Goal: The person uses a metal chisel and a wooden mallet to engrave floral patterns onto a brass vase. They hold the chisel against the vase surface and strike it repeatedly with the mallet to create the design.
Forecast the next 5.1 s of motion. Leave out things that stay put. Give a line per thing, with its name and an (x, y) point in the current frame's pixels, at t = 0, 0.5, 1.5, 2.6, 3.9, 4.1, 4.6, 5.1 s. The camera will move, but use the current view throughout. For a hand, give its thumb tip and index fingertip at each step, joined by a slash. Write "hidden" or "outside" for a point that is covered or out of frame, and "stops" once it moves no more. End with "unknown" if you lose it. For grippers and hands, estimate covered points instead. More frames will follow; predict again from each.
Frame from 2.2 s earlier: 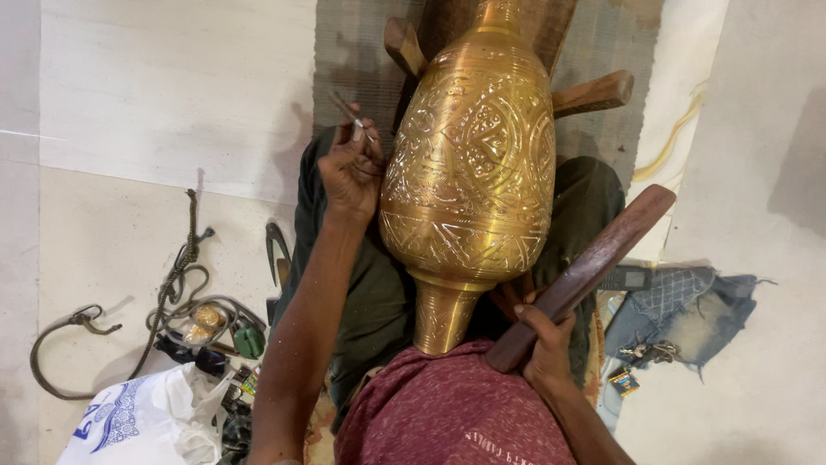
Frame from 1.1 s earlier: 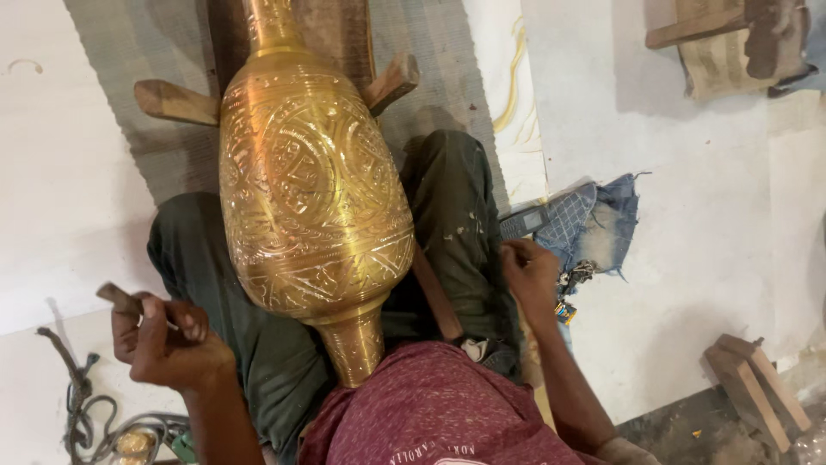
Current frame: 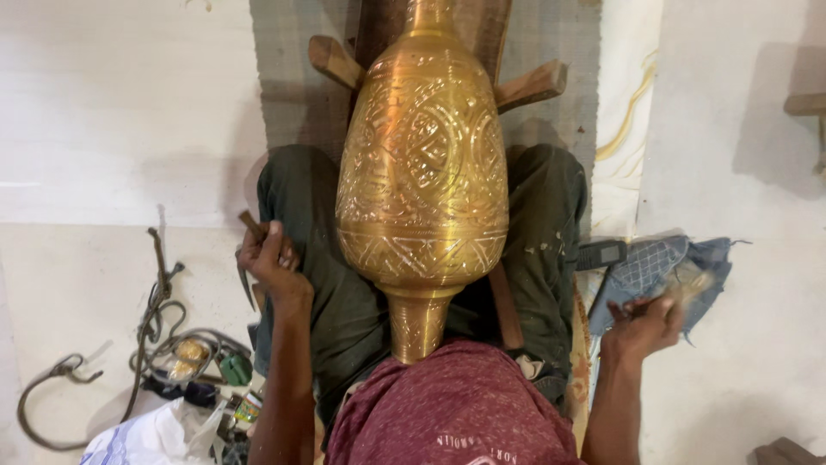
metal chisel: (258, 230) (264, 236) (290, 227) (313, 166) (283, 145) (286, 144) (265, 127) (266, 179)
flat metal file: (671, 284) (486, 267) (444, 232) (397, 223) (568, 131) (563, 123) (548, 176) (476, 278)
left hand: (272, 209)/(272, 219) (279, 221)/(282, 234) (306, 215)/(302, 240) (330, 145)/(329, 150) (221, 109)/(256, 93) (220, 115)/(266, 100) (214, 110)/(259, 105) (215, 161)/(253, 158)
right hand: (660, 278)/(647, 281) (507, 253)/(493, 249) (461, 255)/(419, 220) (421, 266)/(401, 249) (572, 103)/(557, 129) (576, 94)/(557, 109) (544, 171)/(547, 140) (493, 261)/(482, 260)

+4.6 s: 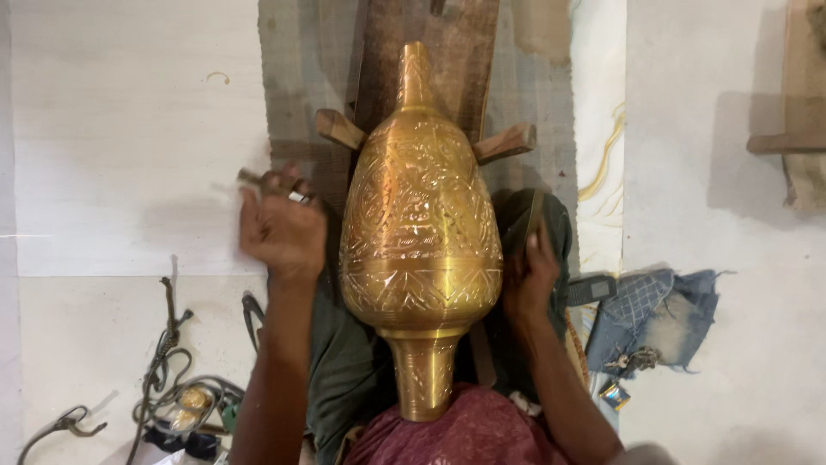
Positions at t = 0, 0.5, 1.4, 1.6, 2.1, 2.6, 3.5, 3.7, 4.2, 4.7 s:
metal chisel: (274, 186) (273, 232) (276, 231) (275, 231) (274, 232) (272, 235) (323, 176) (290, 190) (280, 237) (289, 234)
flat metal file: (534, 220) (472, 318) (421, 262) (384, 295) hidden hidden (508, 212) (522, 210) (412, 320) (391, 252)
left hand: (229, 174)/(269, 167) (228, 217)/(262, 213) (238, 219)/(268, 214) (237, 219)/(267, 214) (235, 223)/(268, 216) (236, 220)/(265, 217) (315, 179)/(325, 152) (273, 181)/(285, 160) (264, 228)/(278, 223) (271, 223)/(279, 211)
right hand: (529, 215)/(530, 187) (487, 301)/(477, 301) (436, 303)/(412, 265) (418, 308)/(377, 274) (390, 276)/(402, 286) (362, 311)/(372, 313) (513, 195)/(501, 197) (516, 206)/(521, 190) (473, 297)/(430, 288) (414, 294)/(369, 263)

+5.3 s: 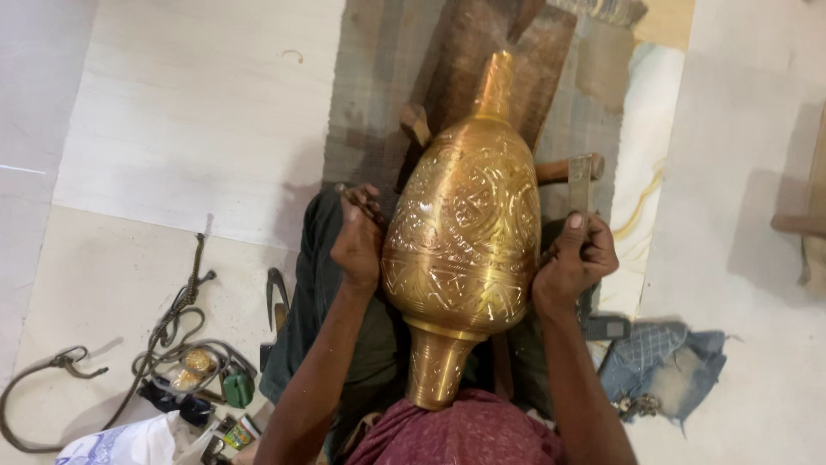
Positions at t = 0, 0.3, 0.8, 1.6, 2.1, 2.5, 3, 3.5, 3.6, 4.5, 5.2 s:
metal chisel: (360, 203) (380, 202) (327, 227) (327, 254) (319, 255) (317, 254) (318, 249) (362, 211) (363, 205) (381, 168) (383, 165)
flat metal file: (578, 194) (576, 210) (475, 330) (401, 293) (421, 301) (438, 308) (559, 304) (602, 249) (601, 246) (604, 235) (604, 235)
left hand: (356, 194)/(362, 178) (383, 232)/(387, 196) (331, 238)/(331, 220) (346, 249)/(331, 242) (327, 247)/(321, 237) (330, 247)/(323, 238) (335, 241)/(328, 238) (384, 214)/(370, 215) (385, 205)/(371, 206) (373, 136)/(397, 126) (392, 142)/(396, 135)
right hand: (568, 206)/(560, 208) (578, 208)/(570, 196) (500, 323)/(490, 315) (448, 308)/(416, 292) (383, 272)/(392, 270) (503, 322)/(457, 293) (564, 320)/(569, 306) (601, 250)/(594, 235) (600, 247)/(597, 233) (555, 215)/(518, 207) (547, 231)/(513, 219)

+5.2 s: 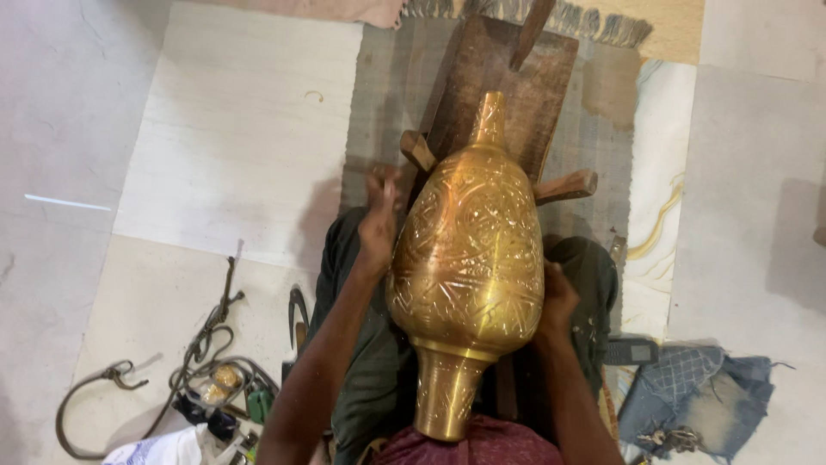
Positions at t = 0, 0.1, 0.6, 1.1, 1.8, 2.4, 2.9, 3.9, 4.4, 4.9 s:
engraved brass vase: (466, 256) (466, 256) (470, 247) (469, 245) (471, 248) (471, 248) (468, 241) (477, 236) stops
metal chisel: (388, 190) (375, 205) (386, 175) (384, 200) (486, 228) (365, 176) (366, 171) (513, 267) (521, 277) (517, 278)
wooden mallet stick: (506, 387) (506, 387) (506, 387) (506, 387) (503, 381) (594, 293) (552, 292) (569, 318) (617, 306) (622, 290)
left hand: (395, 169)/(401, 162) (395, 184)/(398, 172) (407, 173)/(418, 149) (383, 199)/(388, 184) (480, 252)/(489, 223) (390, 169)/(373, 138) (385, 174)/(370, 139) (482, 282)/(514, 255) (479, 281)/(526, 262) (480, 281)/(522, 263)
right hand: (558, 250)/(523, 239) (578, 250)/(545, 234) (543, 239)/(512, 227) (558, 258)/(533, 230) (485, 386)/(519, 327) (529, 303)/(540, 301) (511, 301)/(514, 290) (540, 377)/(567, 333) (578, 380)/(603, 322) (612, 364)/(626, 299)

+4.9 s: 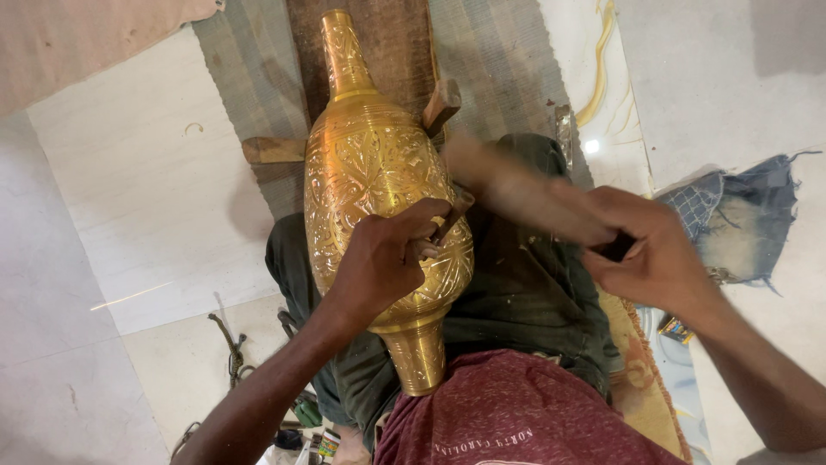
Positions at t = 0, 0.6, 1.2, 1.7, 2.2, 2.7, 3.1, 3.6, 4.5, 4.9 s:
wooden mallet stick: (536, 198) (568, 162) (559, 163) (533, 200) (560, 181) (544, 205) (556, 201) (552, 206) stops
left hand: (418, 241)/(446, 205) (415, 246)/(446, 203) (414, 250)/(440, 206) (409, 254)/(441, 206) (416, 248)/(437, 207) (408, 259)/(440, 205) (412, 264)/(441, 206) (408, 263)/(437, 207) (408, 272)/(438, 215) (410, 265)/(439, 213)
right hand: (589, 253)/(576, 183) (587, 250)/(571, 172) (584, 252)/(567, 180) (582, 257)/(562, 190) (578, 254)/(568, 174) (590, 259)/(569, 190) (591, 271)/(570, 198) (591, 263)/(575, 196) (593, 269)/(577, 199) (587, 263)/(577, 194)

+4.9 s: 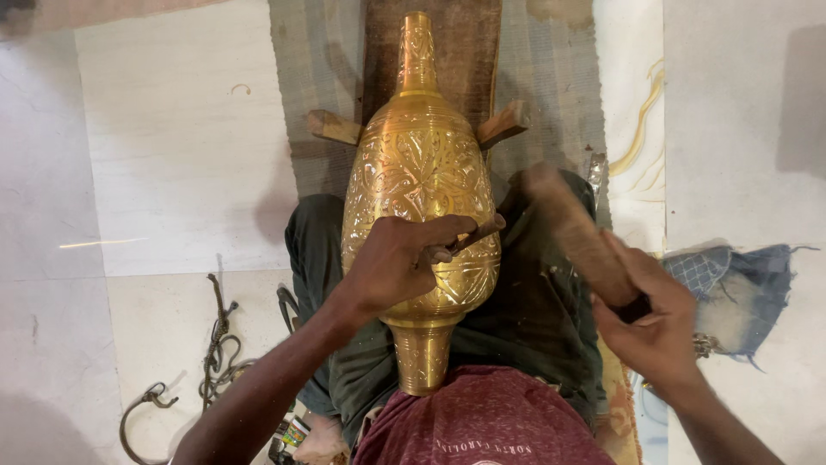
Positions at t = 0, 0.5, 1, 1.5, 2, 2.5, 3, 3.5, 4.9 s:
metal chisel: (475, 235) (468, 232) (474, 230) (473, 235) (462, 226) (464, 230) (458, 224) (447, 227) (440, 220)
wooden mallet stick: (583, 243) (620, 232) (593, 242) (568, 246) (577, 242) (605, 223) (564, 230) (553, 232) (582, 191)
left hand: (430, 266)/(471, 223) (427, 259)/(463, 213) (423, 259)/(467, 218) (423, 257)/(457, 233) (420, 258)/(449, 219) (419, 257)/(447, 231) (419, 259)/(445, 210) (419, 259)/(433, 222) (406, 241)/(427, 203)
right hand: (595, 302)/(602, 236) (598, 300)/(608, 233) (616, 298)/(615, 231) (610, 300)/(609, 239) (606, 287)/(609, 217) (616, 297)/(609, 235) (590, 289)/(584, 213) (610, 289)/(594, 229) (602, 280)/(579, 209)

